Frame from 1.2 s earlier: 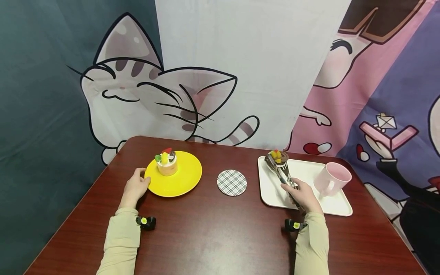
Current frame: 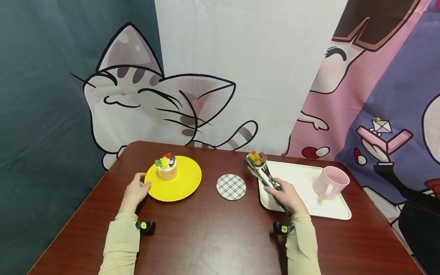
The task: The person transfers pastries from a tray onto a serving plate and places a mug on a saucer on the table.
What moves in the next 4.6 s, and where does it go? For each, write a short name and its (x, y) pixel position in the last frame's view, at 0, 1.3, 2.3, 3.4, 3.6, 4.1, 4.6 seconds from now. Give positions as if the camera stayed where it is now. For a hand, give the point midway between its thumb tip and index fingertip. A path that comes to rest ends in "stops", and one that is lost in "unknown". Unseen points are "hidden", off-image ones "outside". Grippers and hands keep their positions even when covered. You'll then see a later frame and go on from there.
chocolate pastry with fruit topping: (257, 160) (237, 160) (226, 162) (213, 166) (209, 166) (196, 172) (182, 175)
metal serving tongs: (271, 185) (252, 184) (242, 185) (231, 189) (228, 189) (217, 194) (203, 196)
right hand: (265, 186) (247, 184) (239, 185) (227, 189) (224, 189) (213, 194) (199, 197)

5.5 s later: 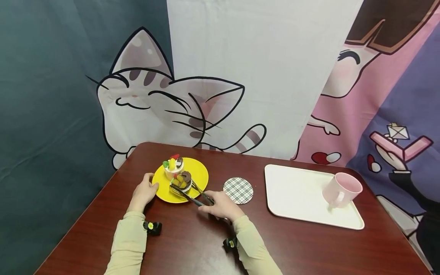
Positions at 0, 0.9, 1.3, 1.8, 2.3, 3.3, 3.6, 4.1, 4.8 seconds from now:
metal serving tongs: (203, 201) (204, 202) (208, 202) (212, 200) (213, 201) (213, 198) (212, 198) (218, 199) (247, 185)
right hand: (199, 203) (201, 206) (204, 206) (210, 204) (209, 200) (209, 204) (209, 204) (216, 206) (246, 191)

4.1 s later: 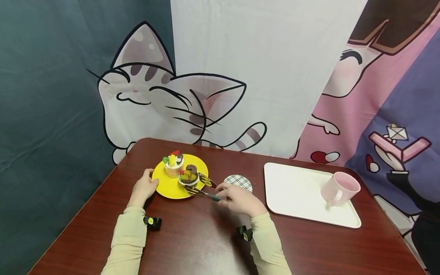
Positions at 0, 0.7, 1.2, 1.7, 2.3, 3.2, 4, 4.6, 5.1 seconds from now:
metal serving tongs: (218, 196) (247, 183) (289, 187) (310, 202) (304, 200) (302, 205) (302, 205) (304, 207) (303, 209)
right hand: (216, 203) (246, 189) (288, 192) (307, 204) (303, 201) (299, 208) (301, 208) (305, 209) (304, 214)

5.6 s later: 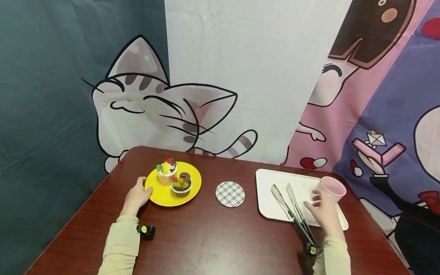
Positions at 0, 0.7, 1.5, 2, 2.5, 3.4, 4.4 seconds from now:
pink mug: (329, 191) (329, 191) (329, 191) (326, 198) (327, 200) (330, 193) (307, 177)
right hand: (310, 199) (344, 203) (319, 206) (323, 210) (328, 210) (337, 206) (317, 192)

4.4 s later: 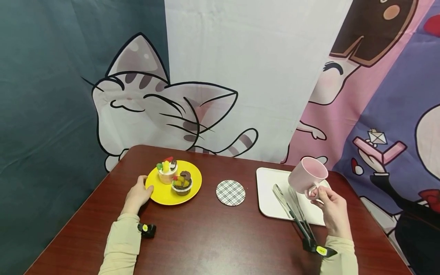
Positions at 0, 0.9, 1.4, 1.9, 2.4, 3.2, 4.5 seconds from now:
pink mug: (307, 176) (276, 170) (260, 172) (244, 177) (238, 181) stops
right hand: (317, 191) (285, 184) (268, 186) (252, 190) (245, 193) stops

